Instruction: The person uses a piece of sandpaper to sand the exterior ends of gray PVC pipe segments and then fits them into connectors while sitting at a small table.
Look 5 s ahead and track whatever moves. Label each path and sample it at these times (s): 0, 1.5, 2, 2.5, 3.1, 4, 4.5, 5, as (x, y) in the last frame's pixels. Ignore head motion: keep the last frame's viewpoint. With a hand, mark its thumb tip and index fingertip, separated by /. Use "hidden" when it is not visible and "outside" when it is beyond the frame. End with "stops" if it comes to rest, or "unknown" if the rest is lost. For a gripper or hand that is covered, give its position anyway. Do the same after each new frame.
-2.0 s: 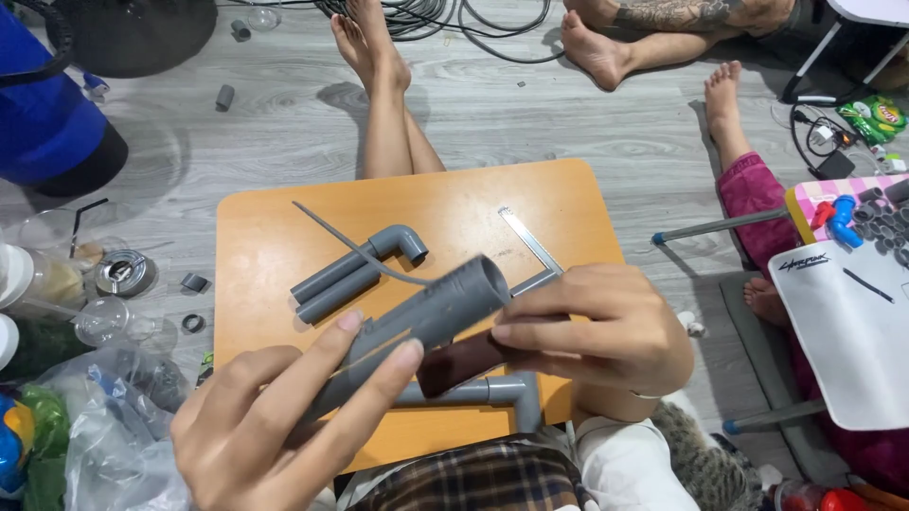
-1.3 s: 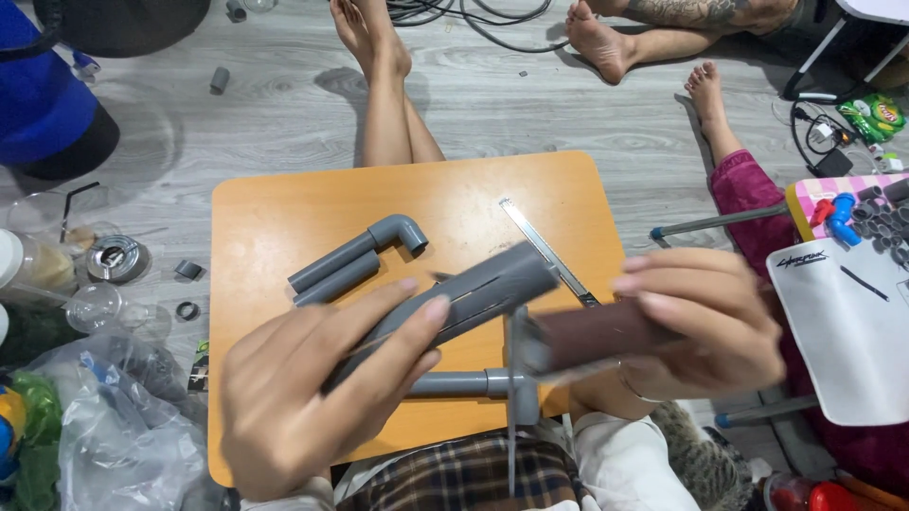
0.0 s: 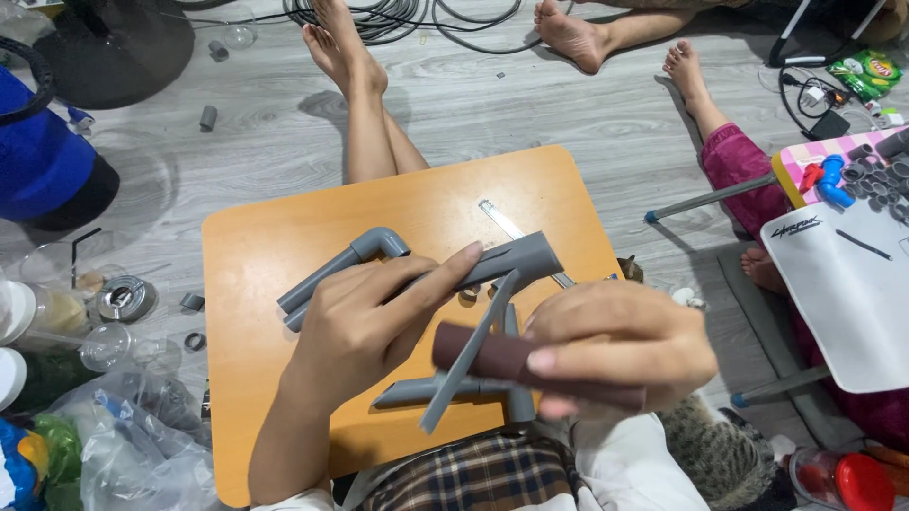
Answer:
gray slit PVC pipe with splayed strips: (454, 280) (405, 302) (401, 291) (392, 281) (411, 304) (454, 286) (452, 266) (420, 268)
dark brown sandpaper roll: (537, 366) (529, 347) (529, 375) (505, 387) (502, 342) (555, 341) (489, 404) (495, 332)
left hand: (417, 276)/(471, 251) (375, 308)/(392, 285) (374, 317)/(383, 272) (363, 298)/(380, 259) (387, 323)/(406, 283) (431, 277)/(467, 265) (424, 267)/(448, 254) (380, 278)/(420, 259)
right hand: (542, 409)/(537, 359) (543, 383)/(531, 343) (546, 407)/(525, 367) (520, 409)/(490, 380) (543, 349)/(508, 332) (560, 360)/(561, 318) (497, 421)/(484, 419) (544, 355)/(499, 331)

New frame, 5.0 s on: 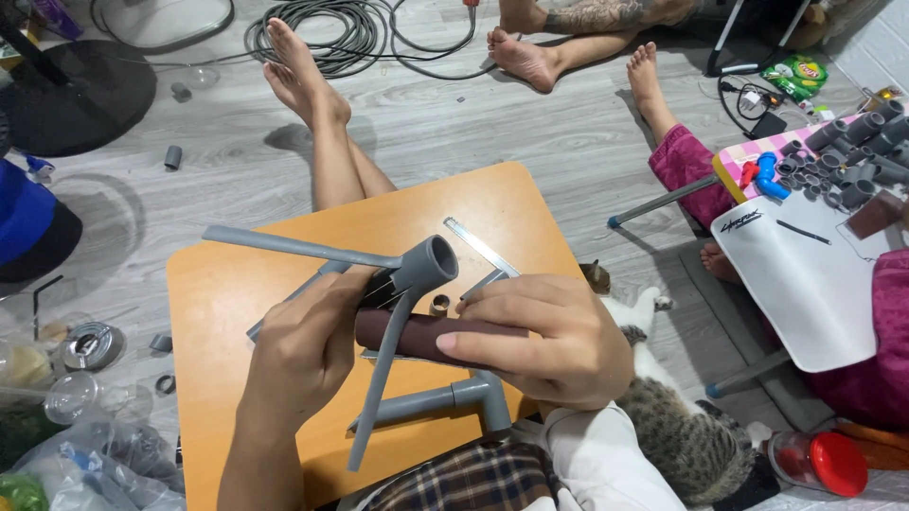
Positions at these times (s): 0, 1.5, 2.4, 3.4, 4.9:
gray slit PVC pipe with splayed strips: (378, 288) (313, 361) (336, 303) (295, 260) (276, 386)
dark brown sandpaper roll: (443, 341) (487, 341) (417, 252) (375, 203) (436, 353)
left hand: (340, 301)/(376, 280) (298, 347)/(331, 328) (277, 303)/(336, 276) (258, 281)/(277, 256) (250, 358)/(269, 344)
right hand: (490, 359)/(447, 339) (510, 353)/(497, 335) (441, 295)/(437, 234) (390, 248)/(370, 203) (487, 348)/(449, 318)

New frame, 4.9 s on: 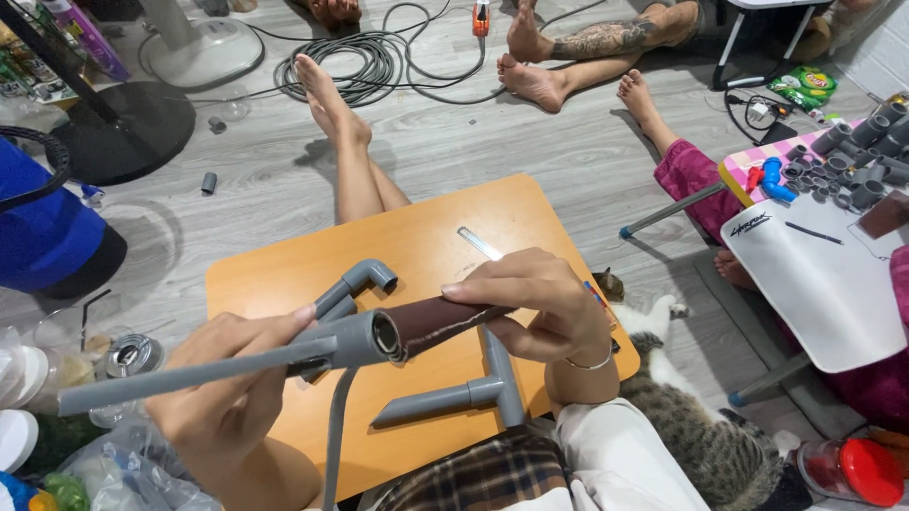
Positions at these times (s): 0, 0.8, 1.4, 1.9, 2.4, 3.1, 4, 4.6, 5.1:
gray slit PVC pipe with splayed strips: (305, 351) (332, 347) (328, 338) (331, 310) (210, 309) (258, 286) (220, 296) (211, 319) (209, 331)
dark brown sandpaper roll: (443, 319) (461, 288) (459, 282) (453, 281) (439, 302) (382, 380) (395, 351) (394, 385) (381, 398)
left hand: (284, 326)/(300, 313) (313, 344)/(327, 325) (303, 336)/(311, 323) (307, 318)/(307, 318) (240, 310)/(258, 268) (283, 288)/(297, 253) (277, 304)/(262, 274) (279, 345)/(288, 312) (280, 352)/(320, 316)
right hand: (489, 315)/(454, 288) (516, 283)/(472, 286) (506, 278)/(468, 275) (483, 310)/(455, 265) (462, 309)/(457, 238) (429, 374)/(391, 344) (399, 373)/(391, 330) (391, 404)/(420, 375) (379, 419)/(345, 368)

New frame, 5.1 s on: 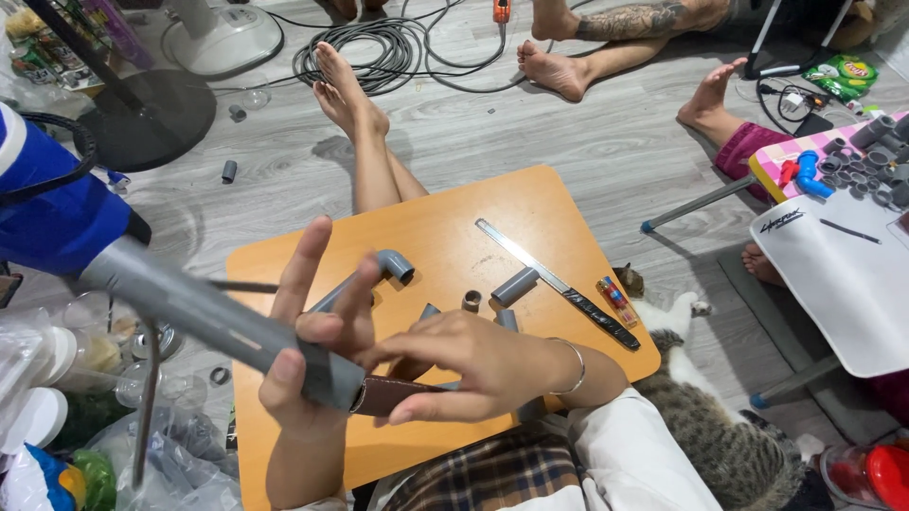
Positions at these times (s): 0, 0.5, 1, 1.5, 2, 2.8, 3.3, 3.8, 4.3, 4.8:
gray slit PVC pipe with splayed strips: (227, 326) (204, 395) (208, 402) (233, 417) (268, 350) (265, 369) (270, 449) (283, 447) (261, 454) (240, 457)
dark brown sandpaper roll: (398, 397) (416, 403) (429, 397) (431, 364) (434, 352) (429, 360) (449, 386) (451, 363) (454, 377) (409, 397)
left hand: (297, 348)/(338, 314) (292, 434)/(354, 387) (299, 418)/(354, 405) (326, 400)/(370, 362) (325, 361)/(397, 350) (336, 371)/(390, 347) (398, 462)/(426, 389) (385, 425)/(419, 373) (366, 436)/(405, 382) (340, 459)/(365, 385)
right hand: (396, 419)/(362, 366) (411, 427)/(385, 409) (418, 430)/(419, 393) (431, 391)/(403, 339) (452, 330)/(418, 325) (437, 346)/(425, 328) (469, 400)/(422, 359) (443, 380)/(413, 344) (432, 393)/(436, 371) (408, 398)/(412, 386)

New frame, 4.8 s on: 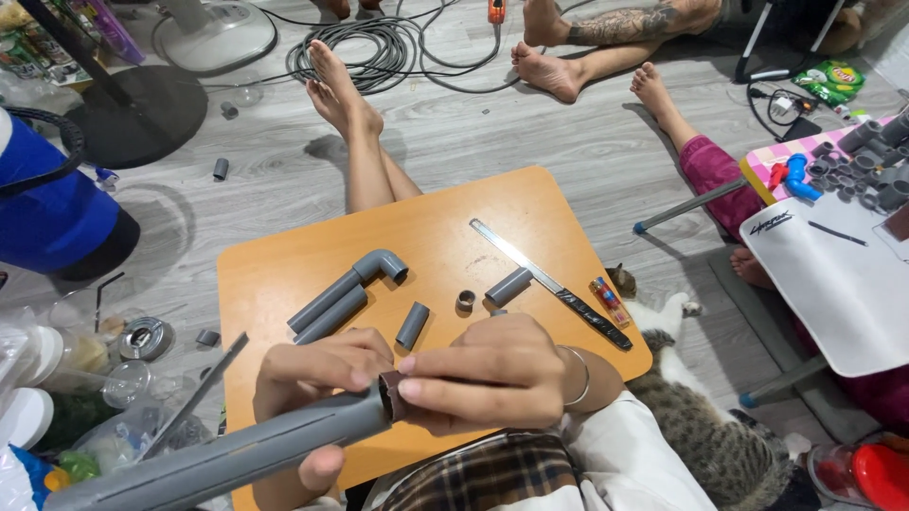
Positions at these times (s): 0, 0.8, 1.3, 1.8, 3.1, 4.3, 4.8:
gray slit PVC pipe with splayed strips: (234, 457) (246, 447) (230, 428) (278, 429) (317, 433) (257, 394) (248, 409)
dark brown sandpaper roll: (405, 396) (412, 361) (429, 363) (461, 343) (465, 358) (457, 333) (455, 349)
left hand: (336, 458)/(361, 384) (342, 428)/(361, 354) (364, 381)/(396, 341) (373, 388)/(403, 349) (401, 422)/(424, 367) (373, 361)/(399, 327) (361, 374)/(401, 344)
right hand: (404, 397)/(409, 385) (390, 389)/(390, 367) (420, 376)/(415, 358) (427, 375)/(415, 291) (434, 401)/(419, 359) (425, 357)/(430, 310) (423, 371)/(428, 335)

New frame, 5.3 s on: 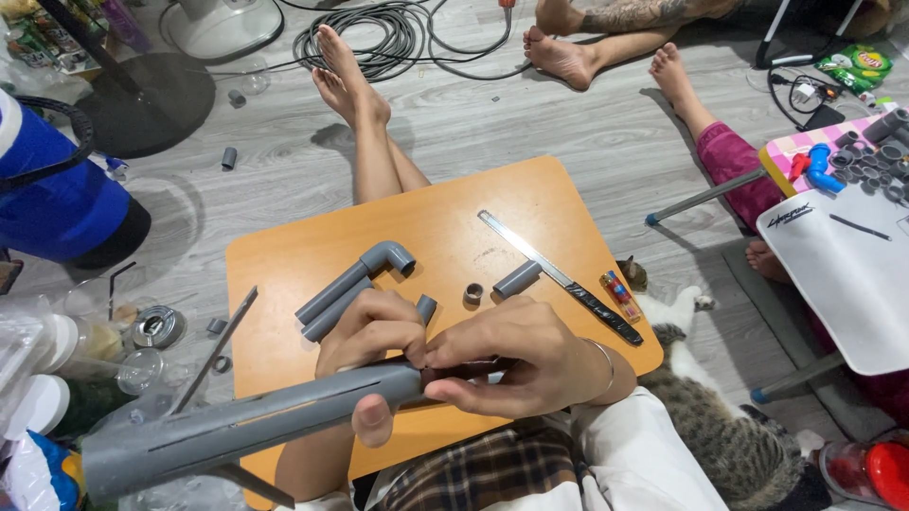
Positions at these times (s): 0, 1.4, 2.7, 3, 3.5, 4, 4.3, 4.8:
gray slit PVC pipe with splayed strips: (256, 423) (398, 290) (282, 264) (335, 269) (349, 222) (316, 252) stops
dark brown sandpaper roll: (457, 370) (469, 219) (443, 266) stops
left hand: (371, 396)/(424, 354) (385, 318)/(391, 281) (276, 289)/(267, 250) (319, 293)/(318, 252) (336, 254)/(334, 225) (317, 276)/(299, 256) (359, 324)/(322, 267) (359, 327)/(324, 281)
right hand: (434, 396)/(436, 358) (468, 242)/(465, 214) unknown

